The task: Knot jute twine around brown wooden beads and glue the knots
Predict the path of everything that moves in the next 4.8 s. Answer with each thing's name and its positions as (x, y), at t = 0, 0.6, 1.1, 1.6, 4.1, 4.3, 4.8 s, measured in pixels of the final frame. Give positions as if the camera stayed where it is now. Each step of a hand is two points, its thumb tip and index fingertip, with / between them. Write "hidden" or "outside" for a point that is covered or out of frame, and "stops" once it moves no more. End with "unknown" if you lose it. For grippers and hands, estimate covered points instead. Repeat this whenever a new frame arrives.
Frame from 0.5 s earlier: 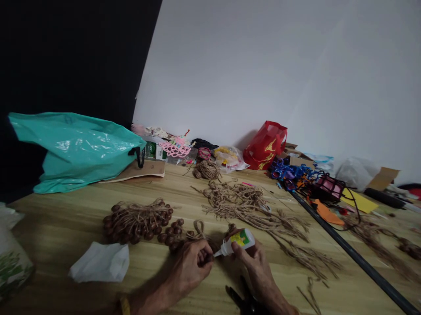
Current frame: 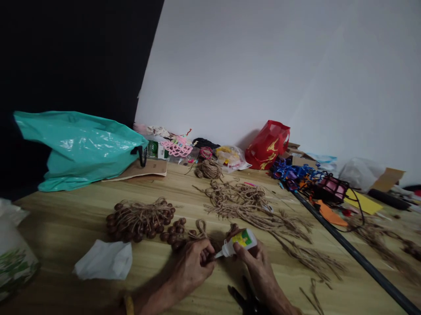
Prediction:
small white glue bottle: (239, 243) (237, 245) (244, 235) (238, 237) hidden (232, 282) (239, 248)
jute twine piece with brown beads: (211, 257) (209, 259) (214, 250) (212, 244) (218, 250) (216, 250) (211, 252)
left hand: (210, 264)/(214, 262) (212, 264)/(213, 264) (213, 258)/(213, 253) (214, 239)/(213, 242) (218, 245)/(212, 245) stops
right hand: (234, 243)/(233, 245) (231, 246)/(230, 245) (243, 232)/(239, 234) (241, 253)/(234, 234) outside (237, 295)/(223, 285) (238, 252)/(233, 244)

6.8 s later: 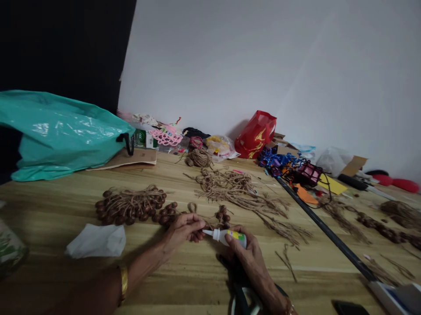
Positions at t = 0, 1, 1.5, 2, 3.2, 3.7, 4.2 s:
right hand: (227, 236)/(228, 238) (232, 230)/(231, 241) (229, 232)/(228, 238) (230, 229)/(230, 247) (230, 239)/(230, 232) stops

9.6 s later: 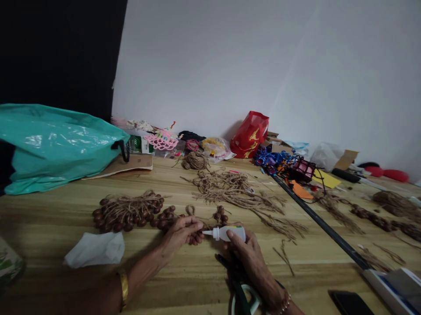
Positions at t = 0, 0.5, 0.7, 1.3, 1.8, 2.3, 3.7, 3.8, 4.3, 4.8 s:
left hand: (205, 224)/(202, 229) (207, 227)/(202, 230) (207, 228)/(203, 229) (208, 236)/(203, 231) (205, 240)/(206, 235) (205, 239)/(207, 235) (202, 236)/(204, 233) (202, 236)/(204, 233) (203, 240)/(206, 236) (203, 236)/(205, 233)
right hand: (228, 232)/(225, 237) (229, 228)/(226, 239) (231, 227)/(227, 239) (235, 226)/(231, 230) (233, 226)/(230, 246) (231, 227)/(228, 245) stops

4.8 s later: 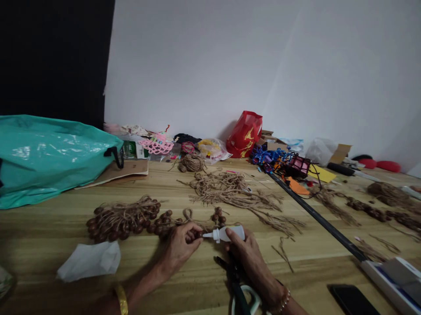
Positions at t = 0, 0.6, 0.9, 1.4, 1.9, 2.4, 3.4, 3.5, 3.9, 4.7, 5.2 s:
left hand: (201, 239)/(203, 236) (202, 242)/(204, 237) (202, 241)/(203, 237) (199, 240)/(202, 236) (203, 236)/(200, 230) (205, 236)/(200, 233) (201, 237)/(200, 231) (202, 238)/(199, 232) (203, 235)/(199, 231) (199, 224)/(198, 228) (200, 225)/(198, 230)
right hand: (227, 229)/(227, 244) (228, 229)/(227, 241) (226, 229)/(227, 244) (227, 228)/(227, 244) (232, 225)/(227, 235) (226, 231)/(224, 233) (228, 230)/(228, 233) (228, 231)/(228, 234) (226, 233)/(226, 234) (222, 241)/(220, 233) (221, 240)/(220, 235)

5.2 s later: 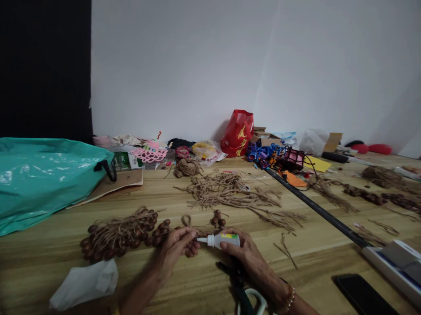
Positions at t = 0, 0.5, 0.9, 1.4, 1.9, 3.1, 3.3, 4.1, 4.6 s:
right hand: (221, 245)/(221, 239) (222, 243)/(221, 238) (222, 242)/(221, 239) (221, 246)/(220, 241) (222, 242)/(221, 239) (222, 242)/(221, 239) (224, 242)/(222, 236) (222, 253)/(223, 239) (221, 255)/(216, 237)

